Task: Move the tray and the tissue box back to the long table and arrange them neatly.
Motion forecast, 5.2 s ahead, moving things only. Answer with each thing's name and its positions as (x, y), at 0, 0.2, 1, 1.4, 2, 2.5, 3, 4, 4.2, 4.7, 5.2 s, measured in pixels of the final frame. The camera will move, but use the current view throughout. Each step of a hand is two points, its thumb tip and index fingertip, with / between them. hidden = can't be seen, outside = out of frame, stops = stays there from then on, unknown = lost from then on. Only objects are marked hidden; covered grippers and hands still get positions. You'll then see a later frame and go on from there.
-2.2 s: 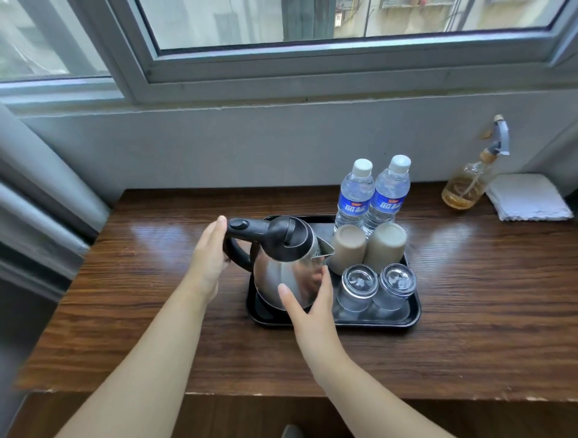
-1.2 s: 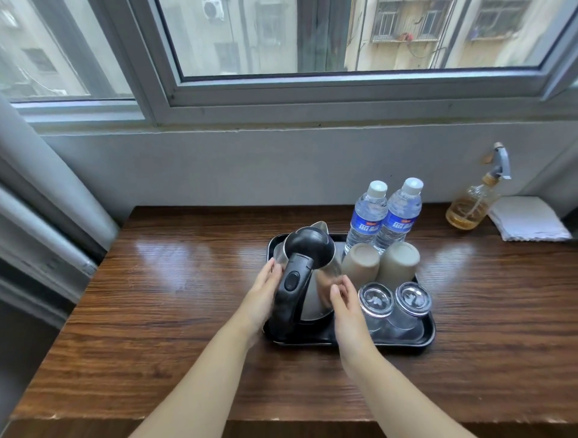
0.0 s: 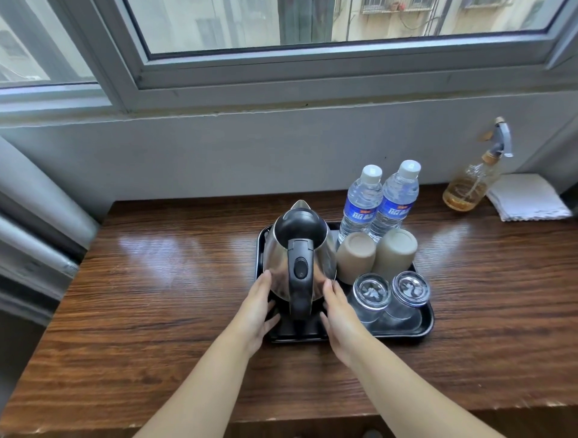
steel electric kettle with black handle: (300, 256) (299, 255) (297, 258) (297, 258) (248, 255) (182, 249) (122, 228) (100, 211) (99, 216) stops
black tray with cups and bottles: (343, 289) (343, 289) (342, 290) (343, 288) (298, 284) (231, 278) (173, 259) (158, 245) stops
left hand: (269, 269)/(274, 268) (269, 270)/(272, 269) (261, 275)/(270, 269) (265, 277)/(266, 269) (214, 275)/(224, 271) (136, 271)/(154, 266) (82, 247)/(98, 240) (67, 226)/(89, 226) (66, 236)/(79, 238) (86, 312)/(89, 305) (291, 388)/(296, 381)
right hand: (324, 276)/(325, 272) (323, 279)/(324, 276) (441, 282)/(429, 276) (431, 271)/(411, 268) (371, 256)/(362, 254) (303, 255)/(302, 251) (239, 241)/(240, 236) (217, 227)/(222, 226) (223, 228)/(231, 225) (261, 293)/(262, 282) (416, 397)/(404, 380)

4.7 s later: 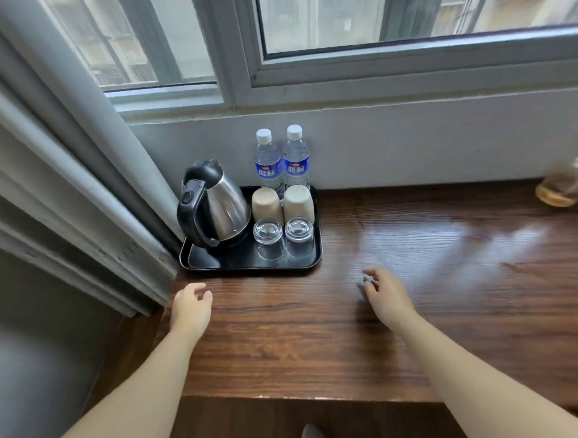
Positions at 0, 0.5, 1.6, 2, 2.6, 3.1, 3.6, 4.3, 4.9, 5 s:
black tissue box: hidden hidden outside outside outside outside outside outside (435, 272) (419, 264)
left hand: (206, 293)/(204, 286) (420, 372)/(420, 367) outside outside outside outside outside outside/(546, 277) (427, 286)/(409, 273) (410, 275)/(395, 264)
right hand: (368, 282)/(364, 272) (554, 389)/(534, 372) outside outside outside outside outside outside (463, 265)/(454, 246) (444, 256)/(437, 237)

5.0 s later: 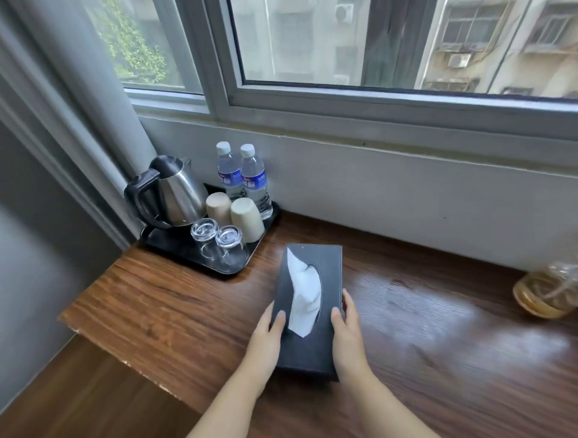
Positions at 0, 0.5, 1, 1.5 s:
black tissue box: (309, 307) (301, 276) (289, 249) (287, 241)
left hand: (283, 311)/(283, 296) (272, 278)/(277, 265) (261, 246)/(261, 235) (260, 240)/(259, 230)
right hand: (333, 308)/(341, 288) (320, 279)/(331, 267) (307, 251)/(318, 242) (303, 244)/(315, 235)

